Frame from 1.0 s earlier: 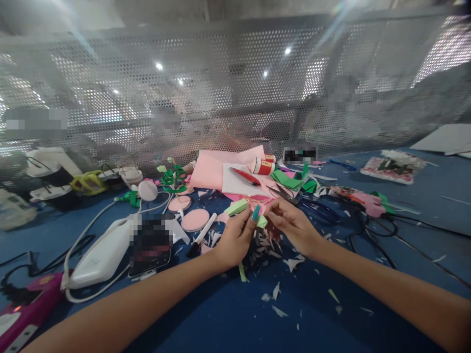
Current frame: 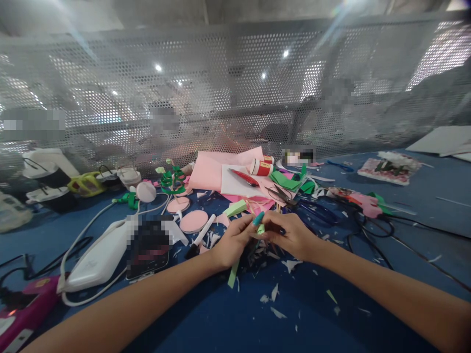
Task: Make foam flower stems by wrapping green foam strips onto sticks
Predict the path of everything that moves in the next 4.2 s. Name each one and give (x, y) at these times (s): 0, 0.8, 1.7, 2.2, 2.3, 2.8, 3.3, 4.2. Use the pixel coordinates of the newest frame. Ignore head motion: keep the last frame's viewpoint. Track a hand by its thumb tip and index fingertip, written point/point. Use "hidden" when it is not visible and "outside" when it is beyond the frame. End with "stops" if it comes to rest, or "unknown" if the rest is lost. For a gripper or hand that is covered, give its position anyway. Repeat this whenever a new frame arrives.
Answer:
left hand: (263, 223)/(267, 229) (256, 216)/(251, 231) (255, 215)/(251, 229) (256, 218)/(255, 229) (256, 217)/(254, 230) (257, 221)/(258, 230) (260, 224)/(263, 235) (257, 216)/(260, 223)
right hand: (259, 236)/(262, 234) (258, 238)/(266, 237) (260, 216)/(265, 232) (261, 216)/(264, 232) (261, 214)/(264, 231) (259, 217)/(257, 232) (255, 224)/(266, 236) (260, 217)/(262, 233)

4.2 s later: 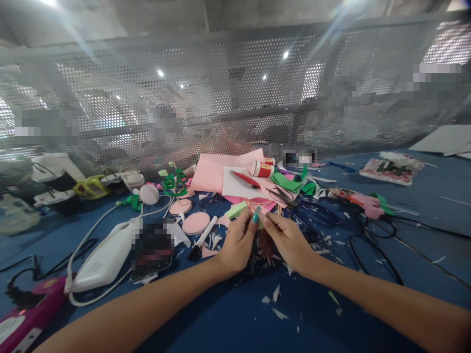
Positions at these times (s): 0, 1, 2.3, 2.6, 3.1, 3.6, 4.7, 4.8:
right hand: (261, 218)/(263, 234) (264, 214)/(259, 225) (257, 220)/(267, 244) (265, 212)/(266, 236) (260, 239)/(265, 231) (264, 230)/(267, 229) (260, 222)/(269, 237) (262, 218)/(268, 235)

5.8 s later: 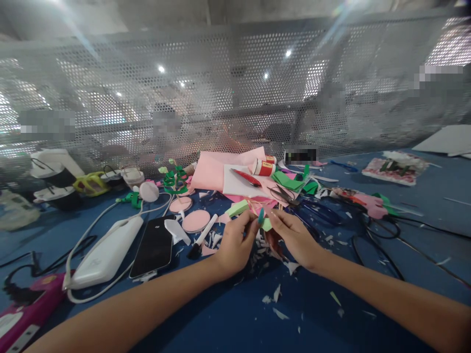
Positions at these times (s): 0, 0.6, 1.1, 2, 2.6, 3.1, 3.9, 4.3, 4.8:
left hand: (259, 219)/(256, 232) (257, 219)/(258, 228) (260, 220)/(259, 230) (260, 221)/(258, 232) (260, 219)/(259, 230) (260, 221)/(258, 233) (255, 221)/(259, 227) (257, 220)/(261, 223) (261, 221)/(262, 228)
right hand: (268, 213)/(269, 232) (267, 213)/(270, 231) (268, 215)/(271, 229) (280, 204)/(269, 225) (261, 222)/(271, 233) (264, 219)/(270, 233) stops

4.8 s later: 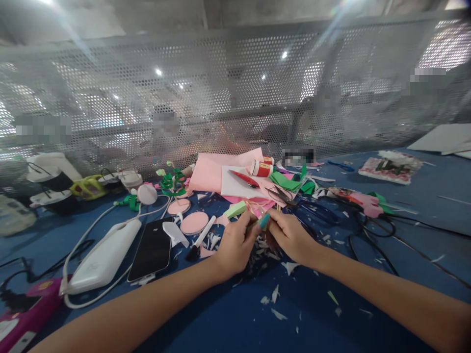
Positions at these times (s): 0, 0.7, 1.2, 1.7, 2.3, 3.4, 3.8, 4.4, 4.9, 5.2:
light green foam strip on a stick: (263, 226) (261, 226) (262, 225) (261, 232) (260, 229) (259, 223) (260, 222) (260, 225) (255, 220) (259, 224)
left hand: (259, 222)/(259, 229) (253, 219)/(257, 226) (255, 219)/(256, 231) (264, 227)/(260, 234) (261, 221)/(256, 234) (254, 217)/(256, 224) (255, 218)/(256, 227) (257, 221)/(258, 231) (252, 214)/(252, 228) (257, 217)/(259, 224)
right hand: (262, 218)/(268, 231) (263, 217)/(268, 233) (263, 216)/(265, 232) (257, 226)/(257, 235) (259, 223)/(264, 241) (262, 215)/(268, 240) (261, 216)/(264, 235) (260, 218)/(264, 236) (268, 209)/(266, 228) (261, 217)/(264, 232)

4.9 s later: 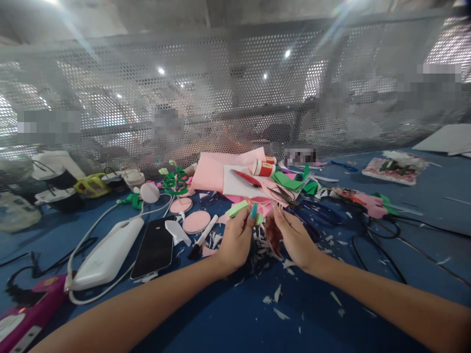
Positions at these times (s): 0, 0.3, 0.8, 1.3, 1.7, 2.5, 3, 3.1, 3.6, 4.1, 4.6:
light green foam strip on a stick: (258, 220) (262, 223) (263, 223) (263, 221) (263, 227) (263, 229) (260, 224) stops
left hand: (255, 213)/(254, 227) (260, 216)/(262, 224) (260, 218)/(259, 229) (259, 217)/(254, 230) (262, 220)/(254, 231) (263, 220)/(258, 238) (261, 215)/(260, 233) (260, 214)/(261, 233) (259, 217)/(263, 230) (254, 215)/(257, 225) (255, 215)/(257, 226)
right hand: (272, 208)/(268, 228) (264, 216)/(267, 232) (265, 215)/(269, 231) (266, 213)/(269, 230) (258, 222)/(258, 236) (259, 222)/(263, 242) (266, 217)/(261, 234) (269, 218)/(261, 235) (260, 220)/(266, 235) (264, 216)/(267, 236) (263, 216)/(262, 234)

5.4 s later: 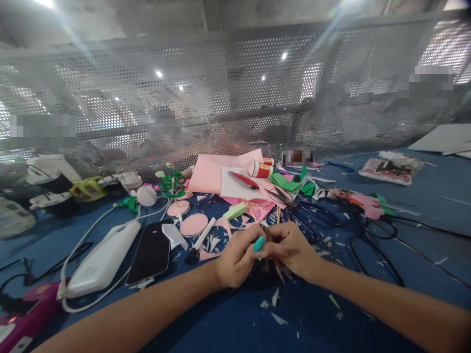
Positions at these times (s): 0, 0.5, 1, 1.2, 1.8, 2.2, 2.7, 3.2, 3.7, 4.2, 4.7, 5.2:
light green foam strip on a stick: (263, 240) (263, 234) (258, 227) (258, 227) (258, 229) (257, 235) (255, 228) (255, 226) (256, 231) stops
left hand: (265, 245)/(260, 251) (260, 228)/(254, 241) (253, 219)/(254, 233) (252, 219)/(251, 233) (249, 218)/(249, 232) (254, 224)/(256, 235) (257, 224)/(255, 236) (247, 218)/(254, 223) (267, 241)/(261, 208) (266, 241)/(261, 215) stops
right hand: (254, 249)/(271, 255) (255, 240)/(261, 250) (259, 222)/(262, 238) (260, 220)/(260, 237) (260, 219)/(264, 244) (258, 226)/(261, 249) (253, 231)/(256, 242) (255, 224)/(261, 240) (255, 228)/(247, 233) (255, 230)/(249, 239) (256, 226)/(264, 248) (258, 228)/(264, 247)

